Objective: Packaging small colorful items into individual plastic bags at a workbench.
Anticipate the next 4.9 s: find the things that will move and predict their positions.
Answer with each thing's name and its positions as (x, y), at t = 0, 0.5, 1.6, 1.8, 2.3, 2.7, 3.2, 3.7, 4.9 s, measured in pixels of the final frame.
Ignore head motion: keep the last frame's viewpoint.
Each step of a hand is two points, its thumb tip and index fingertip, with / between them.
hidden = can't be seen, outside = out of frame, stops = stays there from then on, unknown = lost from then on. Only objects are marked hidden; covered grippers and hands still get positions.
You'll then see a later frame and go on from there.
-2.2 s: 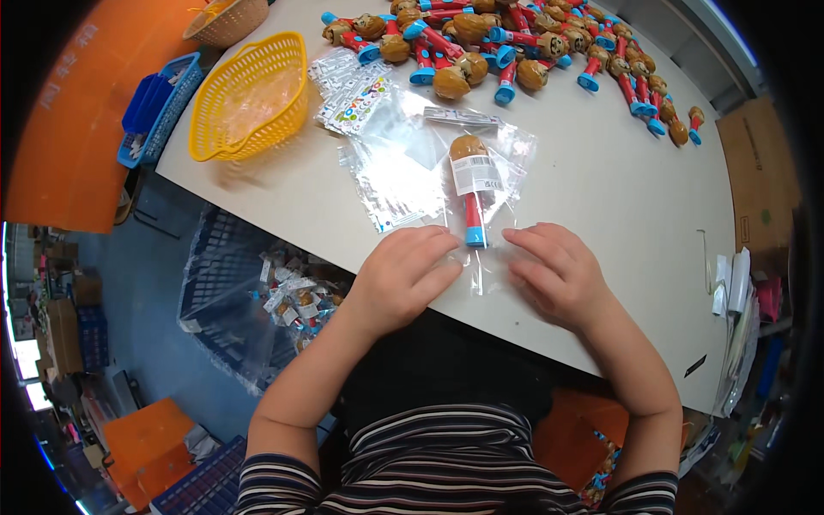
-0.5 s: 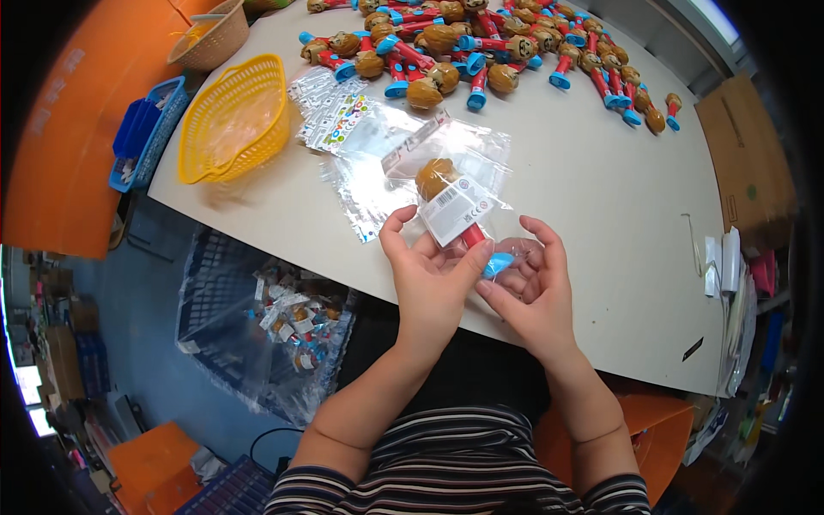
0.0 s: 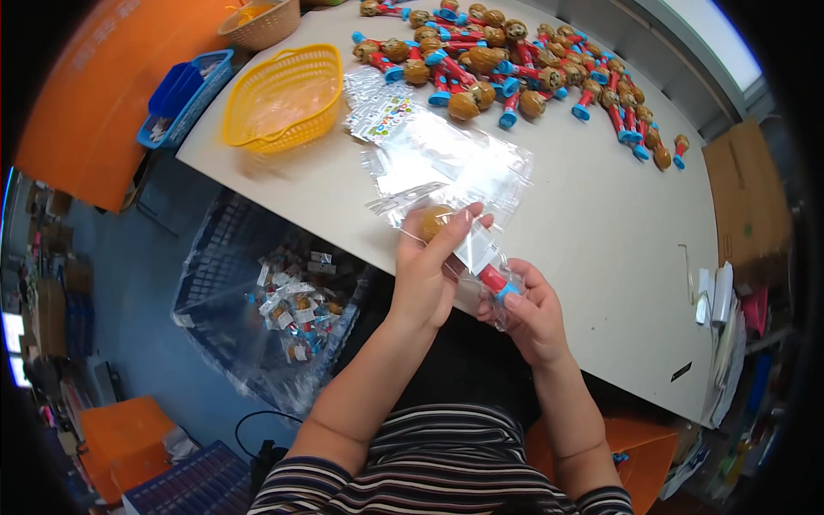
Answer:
bagged red and blue figure toy: (466, 251) (450, 271) (300, 311) hidden hidden hidden hidden hidden hidden
clear plastic bag with label: hidden hidden (461, 163) (463, 155) (461, 172) (435, 183) (440, 190) (457, 190) (436, 206)
left hand: (462, 217)/(446, 193) (452, 253)/(445, 228) (286, 312)/(290, 313) (298, 255)/(293, 247) (506, 242)/(495, 219) (481, 247)/(490, 239) (493, 242)/(478, 214) (504, 256)/(484, 218) (437, 220)/(450, 209)
right hand: (506, 297)/(494, 269) (483, 313)/(488, 286) (506, 216)/(514, 198) (514, 191)/(530, 186) (516, 218)/(533, 219) (506, 215)/(497, 218) (495, 226)/(500, 236) (492, 235)/(505, 252) (509, 234)/(498, 206)

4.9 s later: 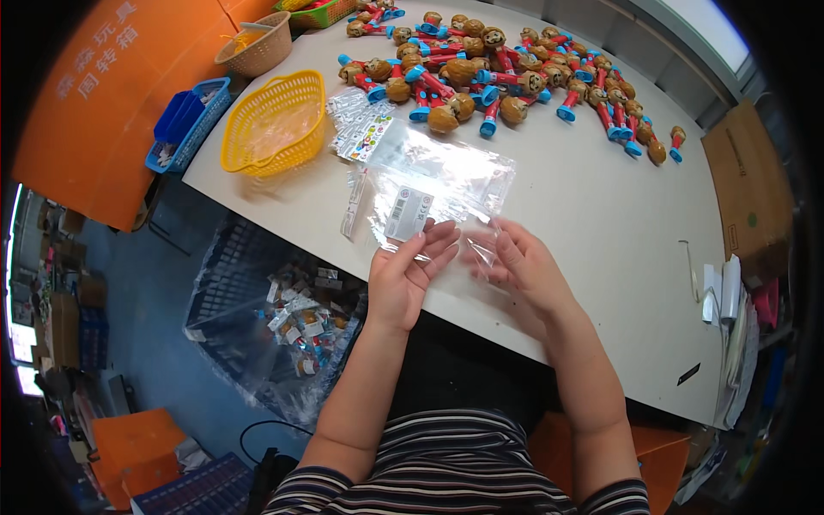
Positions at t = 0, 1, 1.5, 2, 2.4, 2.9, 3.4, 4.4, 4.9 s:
red and blue toy with brown head: (440, 90) (440, 90) (442, 87) (489, 128) (495, 131) (507, 240) (529, 236) (479, 253) (501, 270)
red and blue toy with brown head: (439, 111) (439, 111) (448, 118) (467, 134) (461, 127) stops
clear plastic bag with label: (418, 219) (399, 188) (396, 190) (412, 185) (416, 189) (412, 183) (396, 190) (419, 178) (414, 190)
left hand: (419, 233)/(433, 221) (425, 249)/(422, 226) (419, 246)/(422, 235) (437, 242)/(440, 233) (437, 243)/(438, 238) (461, 223)/(454, 220) (448, 218)/(438, 220) (465, 216)/(456, 219) (494, 240)/(487, 239)
right hand: (489, 243)/(482, 215) (439, 204)/(449, 229) (466, 119)/(445, 105) (511, 136)/(497, 114) (510, 126)/(498, 115) (513, 257)/(508, 261) (534, 254)/(541, 232) (499, 282)/(498, 266) (499, 270)/(509, 252)

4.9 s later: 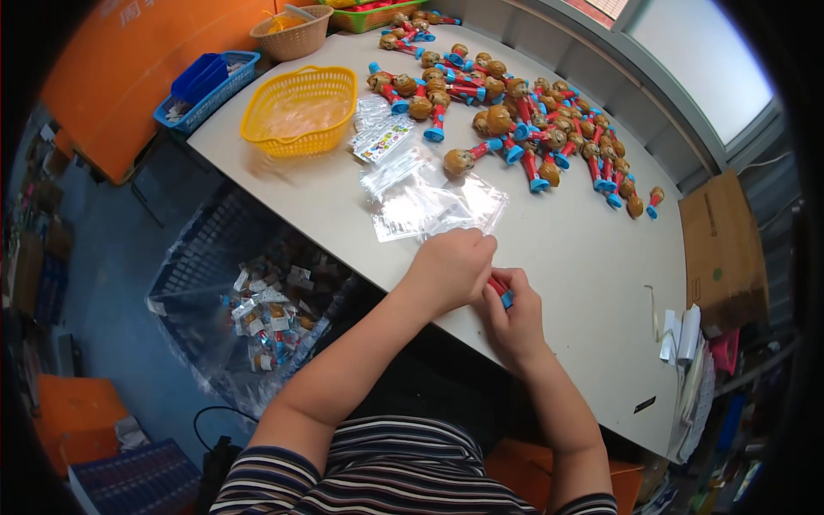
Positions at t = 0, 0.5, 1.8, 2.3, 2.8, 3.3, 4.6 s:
red and blue toy with brown head: (492, 282) (486, 267) (423, 235) (420, 238) (414, 243) (434, 218) (439, 224)
clear plastic bag with label: (422, 200) (424, 222) (425, 234) (418, 236) (408, 241) (432, 222) (439, 230)
left hand: (486, 257)/(480, 255) (479, 267)/(475, 264) (480, 299)/(480, 289) (450, 291)/(452, 282) (473, 309)/(468, 296) (463, 274)/(471, 248) (325, 209)/(328, 219)
right hand: (486, 284)/(496, 271) (493, 305)/(498, 280) (471, 283)/(473, 252) (478, 293)/(477, 291) (477, 282)/(462, 288) (484, 280)/(472, 287) (484, 281)/(471, 291)

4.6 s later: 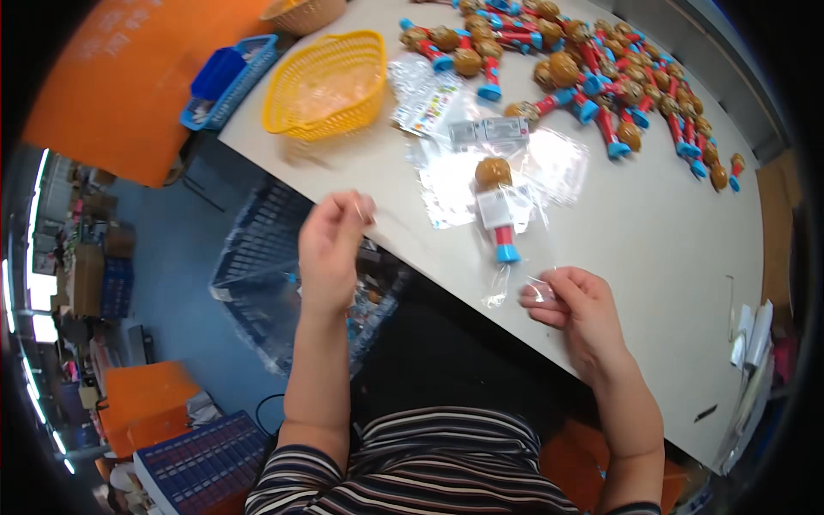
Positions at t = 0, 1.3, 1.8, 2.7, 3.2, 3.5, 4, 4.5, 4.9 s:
red and blue toy with brown head: (498, 210) (497, 209) (502, 213) (491, 227) (492, 236) (496, 246) (500, 250) (511, 257) (511, 259)
clear plastic bag with label: (501, 209) (498, 206) (503, 207) (495, 219) (493, 225) (498, 236) (502, 241) (515, 249) (511, 252)
thin clear adhesive backing strip: (386, 221) (308, 96) hidden hidden hidden hidden hidden hidden hidden
left hand: (358, 204)/(364, 214) (301, 105)/(295, 89) (509, 295)/(516, 278) (487, 309)/(486, 294) (475, 300)/(475, 295) (474, 310)/(476, 310) (478, 308)/(471, 293) (477, 287)/(481, 274) (491, 296)/(495, 293)
right hand: (554, 271)/(539, 282) (558, 267)/(543, 273) (569, 261)/(550, 264) (530, 304)/(527, 291) (549, 291)/(544, 290) (542, 284)/(544, 303) (541, 284)/(553, 297) (546, 295)/(541, 265) (543, 292)/(544, 289)

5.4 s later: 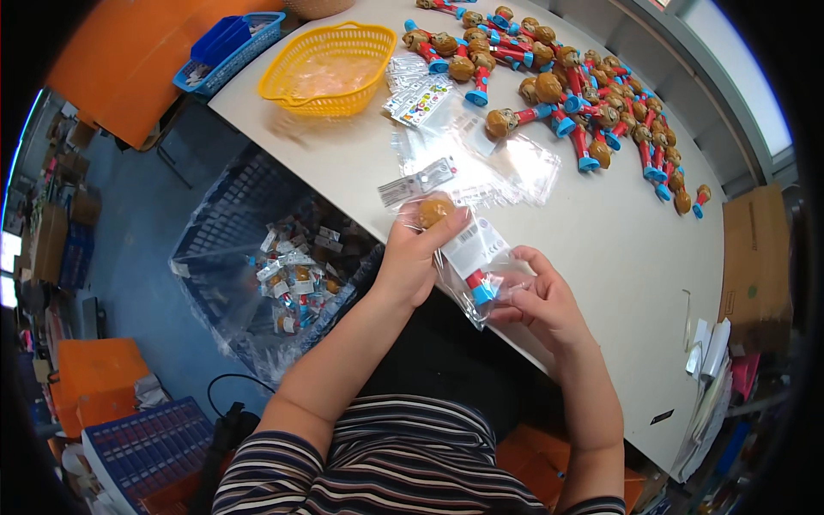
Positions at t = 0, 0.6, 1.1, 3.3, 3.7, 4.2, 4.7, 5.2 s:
red and blue toy with brown head: (460, 247) (479, 229) (442, 248) hidden hidden hidden hidden hidden
red and blue toy with brown head: (518, 118) (518, 118) (518, 118) (518, 118) (518, 118) (558, 153) (560, 162) (560, 162)
clear plastic bag with label: (457, 241) (479, 226) (439, 243) hidden hidden hidden hidden hidden
stack of clear plastic bags: (474, 161) (474, 161) (474, 161) (503, 200) (506, 231) (487, 209) (507, 164) (492, 179)
left hand: (459, 209)/(451, 195) (461, 203)/(473, 176) (395, 217)/(411, 186) (511, 245)/(508, 238) (512, 255)/(501, 224) (449, 165)/(426, 143) (476, 141)/(468, 123) (447, 162)/(416, 135)
right hand: (506, 294)/(507, 259) (504, 281)/(522, 235) (493, 296)/(533, 232) (544, 242)/(541, 243) (563, 231)/(581, 217) (546, 177)/(564, 152) (588, 219)/(581, 196) (504, 243)/(515, 233)

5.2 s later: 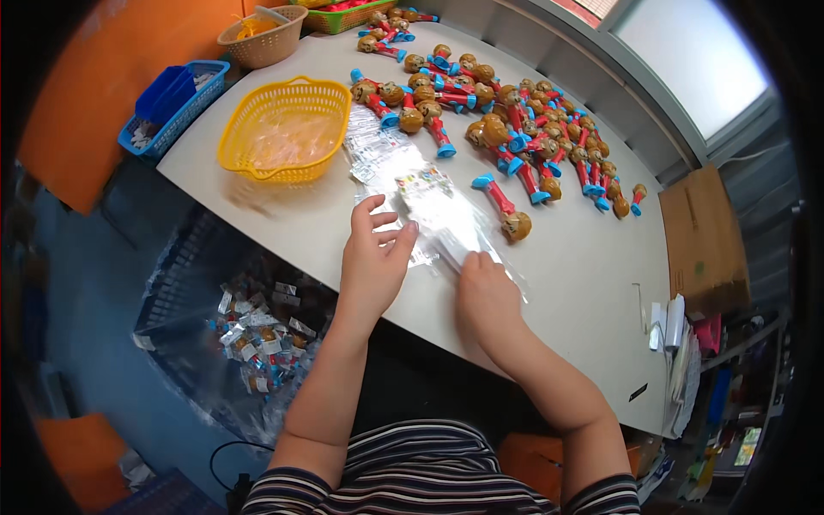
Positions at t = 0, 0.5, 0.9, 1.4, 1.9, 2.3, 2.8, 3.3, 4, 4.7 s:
red and blue toy with brown head: (505, 209) (505, 209) (505, 209) (505, 209) (505, 209) (510, 206) (499, 205) (513, 300) (502, 296) (496, 294)
clear plastic bag with label: hidden (434, 234) (443, 231) (437, 240) (438, 238) (441, 230) (439, 235) (451, 233) (486, 235) (469, 233)
stack of clear plastic bags: (451, 229) (432, 247) (440, 234) stops
left hand: (415, 226)/(379, 198) (428, 259)/(415, 239) (416, 227)/(366, 186) (438, 256)/(431, 228) (455, 293)/(453, 271) (440, 279)/(444, 263) (451, 285)/(454, 279) (461, 279)/(466, 267) (487, 276)/(490, 268) (483, 287)/(485, 279)
right hand: (468, 284)/(476, 273) (459, 288)/(466, 265) (492, 256)/(472, 262) (496, 276)/(482, 277) (462, 271)/(467, 270) (520, 211)/(514, 189) (503, 206)/(495, 191) (513, 313)/(509, 311) (508, 294)/(500, 302) (499, 294)/(487, 291)

